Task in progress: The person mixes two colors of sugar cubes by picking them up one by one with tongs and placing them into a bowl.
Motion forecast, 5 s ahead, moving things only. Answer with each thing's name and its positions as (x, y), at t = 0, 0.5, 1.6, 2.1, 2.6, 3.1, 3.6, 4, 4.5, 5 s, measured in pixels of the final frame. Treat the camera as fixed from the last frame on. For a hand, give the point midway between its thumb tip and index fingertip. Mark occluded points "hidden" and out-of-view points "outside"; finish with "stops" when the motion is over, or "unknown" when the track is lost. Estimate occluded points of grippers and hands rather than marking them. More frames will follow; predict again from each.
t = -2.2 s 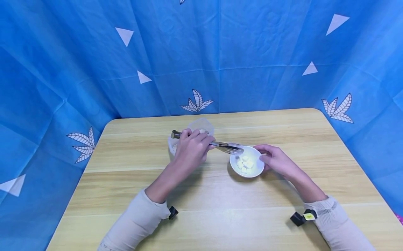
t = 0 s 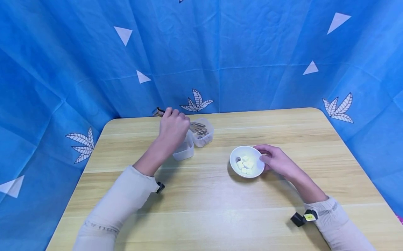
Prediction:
metal tongs: (181, 122) (184, 122) (184, 122) (186, 123) (187, 123) (183, 124) (177, 125) (175, 125) (177, 127) (188, 130)
brown sugar cube: hidden hidden hidden hidden hidden hidden hidden (205, 130) (210, 131) (222, 134)
left hand: (181, 123) (184, 124) (185, 127) (187, 127) (187, 127) (182, 124) (177, 122) (176, 121) (183, 123) (195, 127)

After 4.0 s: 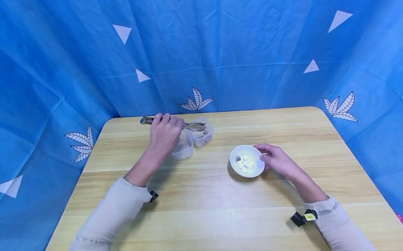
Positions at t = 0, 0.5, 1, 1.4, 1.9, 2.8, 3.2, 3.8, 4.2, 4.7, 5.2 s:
metal tongs: (174, 124) (176, 126) (187, 129) (197, 135) (205, 140) (187, 126) (178, 122) (178, 124) (183, 126) (187, 129) (187, 129)
brown sugar cube: (205, 129) (210, 130) (222, 133) (231, 143) (239, 149) (242, 160) stops
left hand: (175, 120) (182, 121) (194, 126) (204, 134) (211, 139) (192, 122) (183, 119) (180, 126) (185, 129) (189, 131) (189, 132)

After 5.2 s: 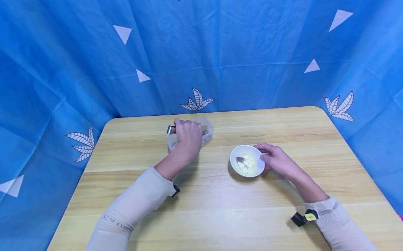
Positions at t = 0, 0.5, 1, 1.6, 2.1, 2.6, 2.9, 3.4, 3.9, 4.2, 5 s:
metal tongs: (188, 130) (187, 129) (185, 127) (185, 127) (182, 127) (179, 127) (177, 128) (178, 130) (186, 133) (193, 138) (206, 146)
brown sugar cube: hidden hidden hidden hidden hidden (208, 126) (208, 126) (212, 126) (223, 130) (230, 136) (241, 155)
left hand: (190, 133) (189, 130) (189, 128) (187, 128) (185, 125) (180, 125) (178, 125) (177, 126) (187, 130) (195, 134) (208, 142)

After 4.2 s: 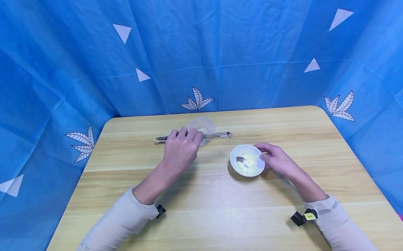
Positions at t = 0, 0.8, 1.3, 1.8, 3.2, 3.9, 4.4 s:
metal tongs: (193, 137) (206, 145) (196, 138) (182, 130) (183, 125) (185, 125) (188, 126)
brown sugar cube: (230, 135) (241, 155) stops
left hand: (195, 133) (208, 141) (201, 133) (187, 125) (186, 128) (188, 127) (191, 128)

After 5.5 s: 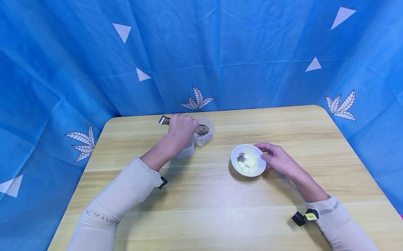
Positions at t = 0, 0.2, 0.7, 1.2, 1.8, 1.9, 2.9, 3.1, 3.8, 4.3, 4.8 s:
metal tongs: (184, 125) (184, 124) (179, 125) (175, 127) (178, 130) (179, 130) (202, 141) (206, 144) (203, 140) (190, 131) (181, 127)
brown sugar cube: hidden hidden hidden (206, 127) (211, 128) (213, 129) (236, 141) (240, 144) (237, 165) stops
left hand: (188, 128) (188, 127) (180, 125) (178, 125) (183, 127) (185, 128) (207, 139) (210, 142) (208, 139) (195, 130) (186, 124)

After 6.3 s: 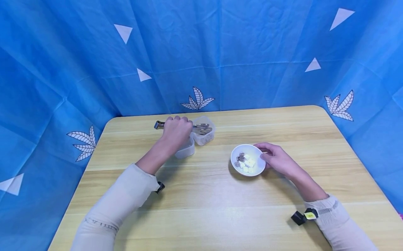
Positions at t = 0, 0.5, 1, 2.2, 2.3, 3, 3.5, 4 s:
metal tongs: (183, 127) (186, 127) (185, 127) (178, 128) (179, 129) (191, 135) (204, 143) (208, 146)
brown sugar cube: hidden hidden hidden (211, 125) (212, 125) (227, 133) (239, 145) (242, 147)
left hand: (187, 129) (190, 129) (188, 129) (182, 125) (183, 125) (195, 132) (209, 142) (211, 145)

